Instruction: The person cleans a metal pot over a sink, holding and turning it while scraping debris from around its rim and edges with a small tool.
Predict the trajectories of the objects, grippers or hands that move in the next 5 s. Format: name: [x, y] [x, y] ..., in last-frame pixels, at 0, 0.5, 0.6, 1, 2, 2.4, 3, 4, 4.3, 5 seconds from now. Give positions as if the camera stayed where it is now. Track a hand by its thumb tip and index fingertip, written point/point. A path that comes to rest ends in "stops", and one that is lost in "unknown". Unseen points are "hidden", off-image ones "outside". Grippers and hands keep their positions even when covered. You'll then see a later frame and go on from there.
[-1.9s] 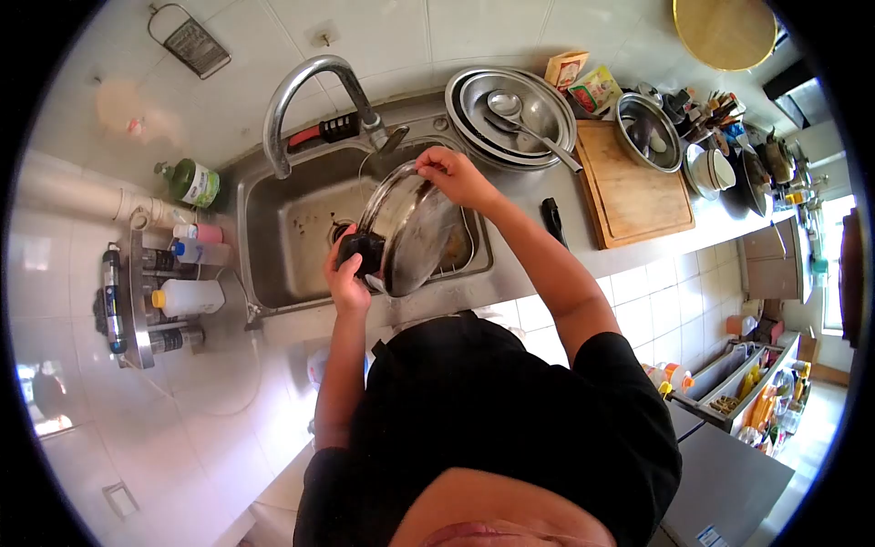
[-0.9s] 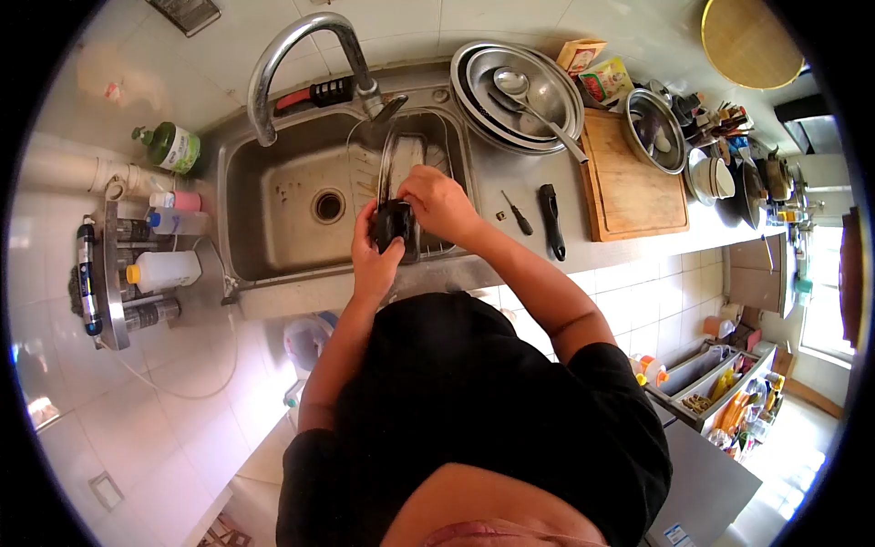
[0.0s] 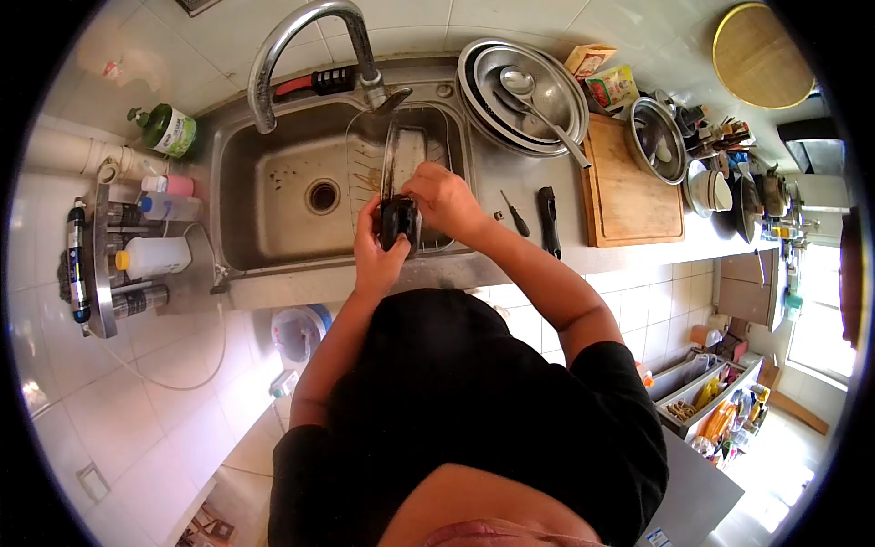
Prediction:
steel pot with black handle: [405, 181] [403, 181] [402, 183] [403, 182] [403, 181] [400, 185] [394, 190] [387, 191] [388, 188] [396, 192]
small thin metal scraper: [402, 196] [406, 159] [400, 165] [401, 182] [397, 189] [393, 194] [378, 164] [370, 139] hidden hidden
left hand: [403, 236]/[382, 197] [403, 236]/[381, 198] [403, 238]/[380, 199] [403, 236]/[381, 198] [404, 238]/[378, 198] [401, 241]/[376, 201] [397, 256]/[373, 215] [389, 259]/[365, 218] [391, 259]/[368, 220] [397, 260]/[378, 219]
right hand: [418, 194]/[411, 190] [420, 163]/[414, 159] [417, 164]/[411, 160] [414, 178]/[409, 175] [413, 187]/[407, 183] [407, 188]/[402, 185] [393, 166]/[390, 162] [385, 138]/[380, 136] [387, 126]/[383, 122] [394, 127]/[387, 127]

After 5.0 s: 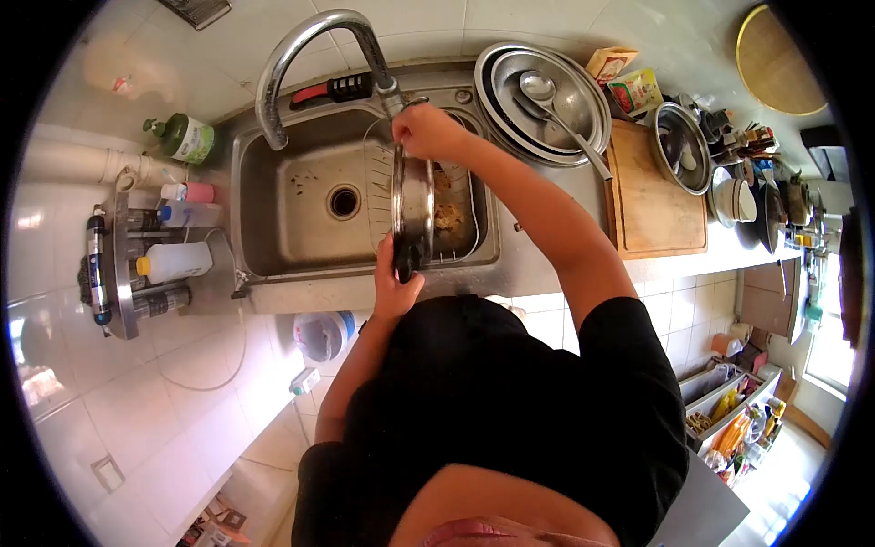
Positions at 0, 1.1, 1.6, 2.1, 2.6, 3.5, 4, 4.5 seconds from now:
steel pot with black handle: [413, 205] [405, 208] [380, 203] [311, 220] [304, 205] [311, 197] [337, 185] [375, 191]
small thin metal scraper: hidden [388, 150] [382, 102] [337, 122] [289, 149] [404, 111] [349, 141] [371, 172]
metal faucet lever: [416, 103] [416, 103] [406, 109] [397, 115] [378, 121] [396, 112] [413, 109] [413, 109]
left hand: [414, 274]/[394, 233] [407, 277]/[386, 234] [366, 288]/[342, 244] [294, 285]/[273, 244] [302, 237]/[288, 201] [299, 228]/[283, 193] [339, 236]/[317, 192] [374, 235]/[356, 190]
right hand: [409, 139]/[402, 140] [398, 146]/[395, 141] [392, 98]/[390, 96] [411, 115]/[412, 109] [299, 148]/[299, 144] [408, 105]/[406, 104] [365, 144]/[360, 138] [387, 167]/[380, 165]

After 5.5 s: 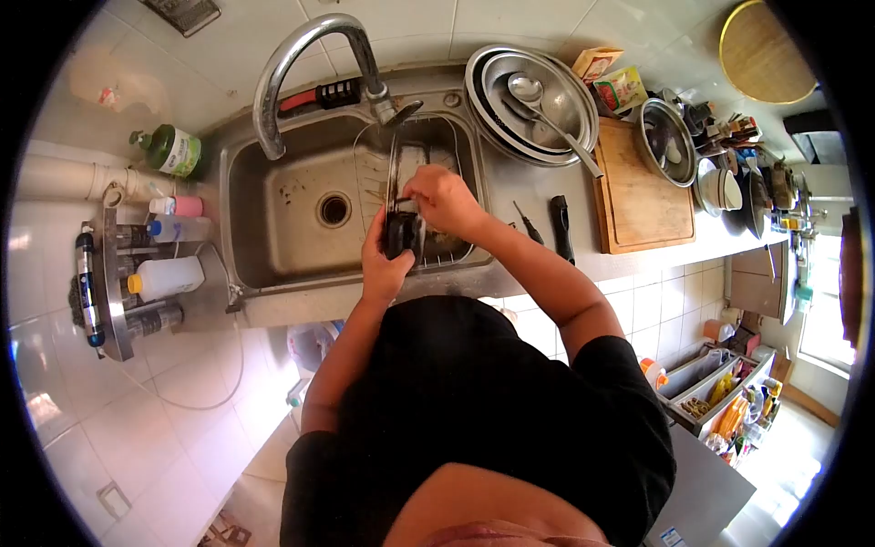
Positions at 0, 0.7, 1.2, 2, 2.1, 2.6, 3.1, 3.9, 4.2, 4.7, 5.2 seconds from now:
steel pot with black handle: [407, 193] [410, 195] [412, 193] [414, 196] [414, 196] [414, 197] [413, 197] [408, 199] [404, 198] [403, 199] [389, 198]
small thin metal scraper: [403, 200] [408, 199] [408, 199] [411, 198] [412, 196] [409, 213] [407, 211] [417, 216] [417, 215] [415, 214] [410, 221]
left hand: [409, 250]/[387, 207] [412, 252]/[392, 208] [412, 252]/[392, 208] [413, 253]/[393, 209] [413, 253]/[393, 209] [412, 256]/[394, 212] [411, 255]/[392, 213] [404, 251]/[388, 210] [403, 249]/[385, 208] [403, 250]/[385, 209] [392, 247]/[371, 208]
right hand: [417, 200]/[411, 200] [427, 200]/[416, 197] [424, 196]/[418, 193] [425, 198]/[418, 195] [425, 194]/[418, 192] [429, 207]/[420, 205] [427, 209]/[420, 207] [434, 215]/[425, 211] [433, 217]/[425, 214] [433, 216]/[425, 212] [422, 227]/[417, 224]

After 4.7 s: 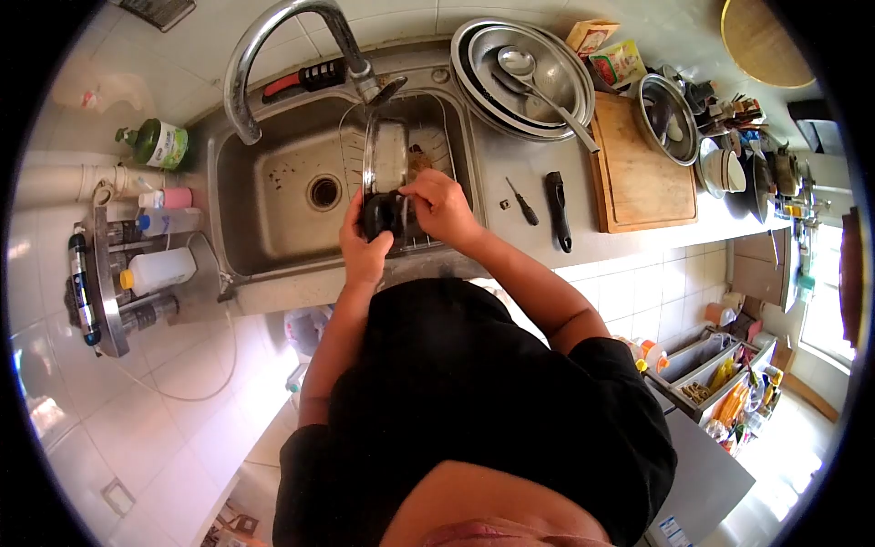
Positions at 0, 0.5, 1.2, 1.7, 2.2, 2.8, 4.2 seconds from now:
steel pot with black handle: [386, 178] [371, 177] [362, 177] [363, 177] [363, 177] [361, 178] [353, 181]
small thin metal scraper: [398, 193] [392, 200] [384, 202] [381, 188] [378, 178] [376, 177] [368, 204]
left hand: [386, 231]/[368, 188] [374, 227]/[353, 188] [366, 226]/[343, 189] [366, 228]/[344, 191] [365, 228]/[344, 189] [364, 229]/[342, 191] [349, 234]/[328, 197]
right hand: [417, 194]/[407, 190] [405, 206]/[400, 203] [402, 194]/[395, 192] [399, 187]/[392, 184] [396, 176]/[391, 175] [393, 174]/[390, 171] [377, 194]/[374, 192]

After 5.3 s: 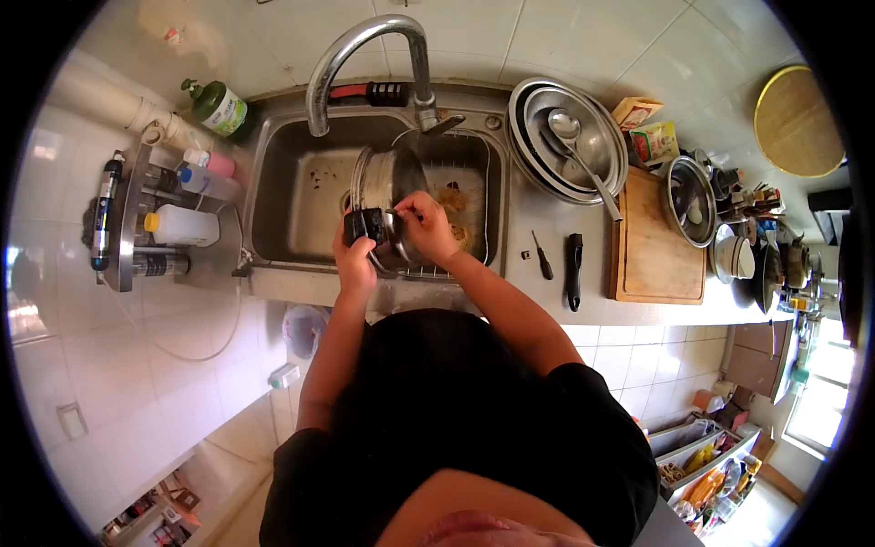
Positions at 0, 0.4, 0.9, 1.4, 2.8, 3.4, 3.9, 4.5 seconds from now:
steel pot with black handle: [388, 202] [387, 202] [394, 202] [398, 206] [291, 189] [340, 161] [305, 186] [329, 207]
small thin metal scraper: [392, 211] [390, 221] [405, 233] [414, 236] hidden [445, 142] [443, 121] [405, 194]
metal faucet lever: [444, 126] [444, 126] [444, 126] [444, 126] [432, 124] [428, 136] [434, 124] [447, 126]
left hand: [369, 244]/[359, 210] [367, 240]/[357, 208] [380, 224]/[375, 198] [393, 218]/[385, 191] [279, 205]/[273, 177] [337, 160]/[320, 129] [288, 189]/[263, 161] [272, 218]/[280, 201]
right hand: [402, 212]/[402, 209] [402, 220]/[398, 220] [419, 234]/[410, 227] [425, 240]/[419, 234] [440, 123]/[439, 122] [450, 138]/[448, 140] [450, 120]/[448, 125] [413, 198]/[409, 193]

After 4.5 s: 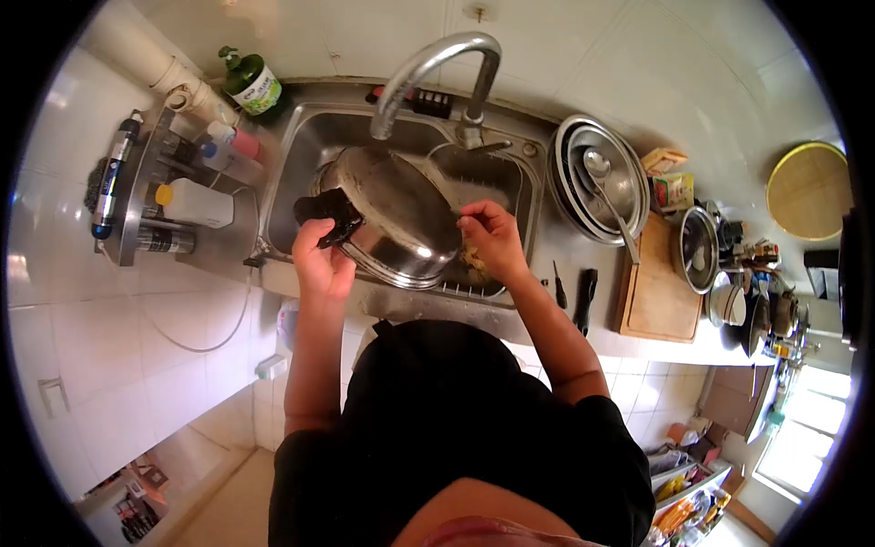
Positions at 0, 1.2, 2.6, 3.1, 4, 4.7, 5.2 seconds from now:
steel pot with black handle: [387, 217] [438, 235] [464, 239] [470, 235] hidden [454, 222] [443, 222]
small thin metal scraper: [457, 215] [518, 268] [496, 192] [499, 183] [498, 186] [480, 185] [470, 184]
left hand: [325, 220]/[333, 202] [338, 299]/[349, 252] [400, 315]/[402, 241] [409, 307]/[411, 231] unknown
right hand: [463, 220]/[461, 214] [522, 279]/[522, 273] [505, 197]/[505, 195] [504, 189]/[504, 188] [498, 202]/[503, 190] [484, 195]/[487, 191] [472, 203]/[476, 191]

